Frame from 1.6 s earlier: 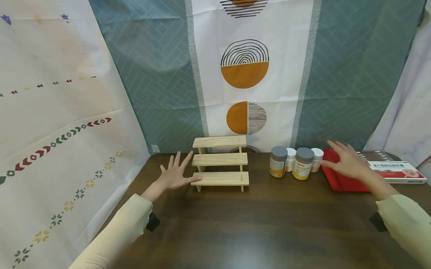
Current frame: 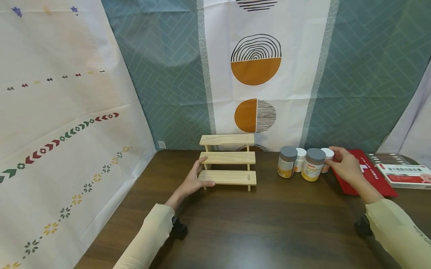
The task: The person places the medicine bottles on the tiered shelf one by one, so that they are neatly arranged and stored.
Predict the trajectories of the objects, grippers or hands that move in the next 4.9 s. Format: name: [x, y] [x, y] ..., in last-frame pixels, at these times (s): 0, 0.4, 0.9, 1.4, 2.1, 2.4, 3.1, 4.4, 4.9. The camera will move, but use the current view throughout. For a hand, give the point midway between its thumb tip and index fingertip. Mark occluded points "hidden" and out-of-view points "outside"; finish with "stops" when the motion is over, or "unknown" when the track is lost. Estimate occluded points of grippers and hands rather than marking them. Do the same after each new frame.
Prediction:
small white bottle with orange label: [326, 160] [328, 153] [332, 132] [322, 119] [294, 111] [276, 110] [241, 114] [212, 131] [212, 131]
right hand: [327, 153] [330, 146] [337, 124] [325, 111] [296, 104] [278, 103] [239, 107] [209, 124] [211, 124]

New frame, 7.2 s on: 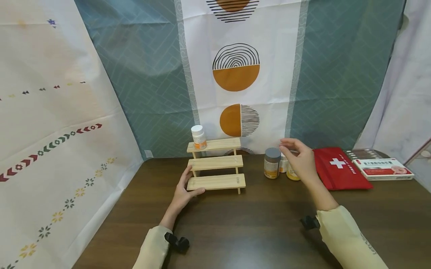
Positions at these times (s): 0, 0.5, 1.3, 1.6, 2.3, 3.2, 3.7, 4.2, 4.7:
gray-capped bottle with yellow label: [293, 169] [293, 169] [294, 163] [294, 164] [294, 163] [301, 152] [297, 143] [265, 138] [238, 133]
right hand: [278, 144] [300, 141] [294, 151] [295, 151] [294, 151] [302, 138] [299, 128] [265, 123] [237, 121]

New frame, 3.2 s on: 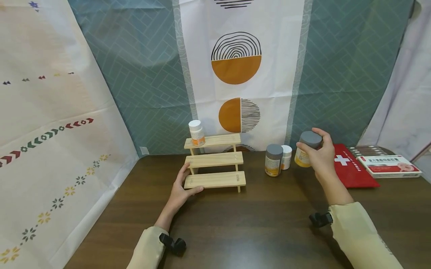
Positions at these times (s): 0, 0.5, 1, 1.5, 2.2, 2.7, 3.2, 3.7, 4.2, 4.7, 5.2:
gray-capped bottle with yellow label: [307, 149] [303, 139] [268, 133] [239, 128] [228, 127] [227, 127] stops
right hand: [306, 134] [304, 123] [268, 118] [237, 116] [227, 116] [225, 118] [222, 122] [224, 125] [238, 116] [263, 115] [287, 126]

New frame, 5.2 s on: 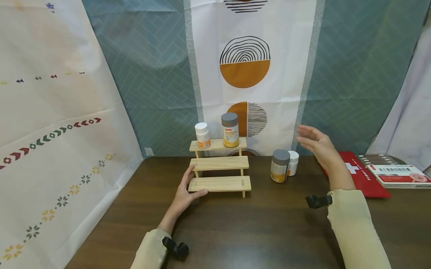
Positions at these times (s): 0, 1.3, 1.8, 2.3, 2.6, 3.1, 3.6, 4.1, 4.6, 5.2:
small white bottle with orange label: [292, 163] [292, 162] [292, 162] [293, 163] [293, 162] [294, 159] [299, 146] [304, 136] [299, 130] [289, 130]
right hand: [294, 131] [289, 155] [288, 155] [288, 155] [289, 155] [291, 152] [297, 139] [302, 128] [299, 124] [288, 123]

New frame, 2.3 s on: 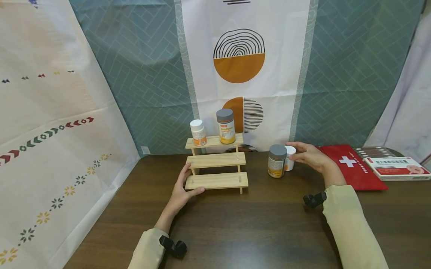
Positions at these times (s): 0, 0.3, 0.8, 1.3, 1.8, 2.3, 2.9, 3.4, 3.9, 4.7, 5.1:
small white bottle with orange label: [290, 158] [289, 158] [291, 155] [296, 142] [300, 131] [295, 126] [284, 126] [277, 128] [265, 133] [212, 145] [203, 150]
right hand: [285, 151] [286, 151] [288, 147] [294, 134] [299, 123] [295, 119] [284, 118] [277, 121] [264, 125] [210, 138] [200, 143]

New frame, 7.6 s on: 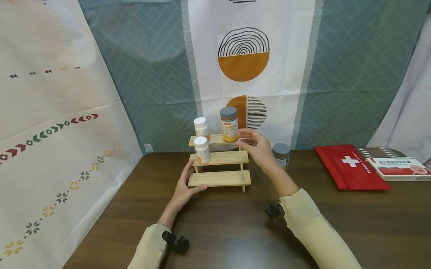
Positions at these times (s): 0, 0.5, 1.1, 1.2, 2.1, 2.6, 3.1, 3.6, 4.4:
gray-capped bottle with yellow label: [281, 157] [281, 157] [281, 157] [281, 157] [280, 159] [280, 159] [278, 156] [276, 142] [233, 140]
right hand: [236, 137] [266, 134] [278, 135] [278, 138] [275, 148] [275, 150] [275, 144] [273, 131] [232, 128]

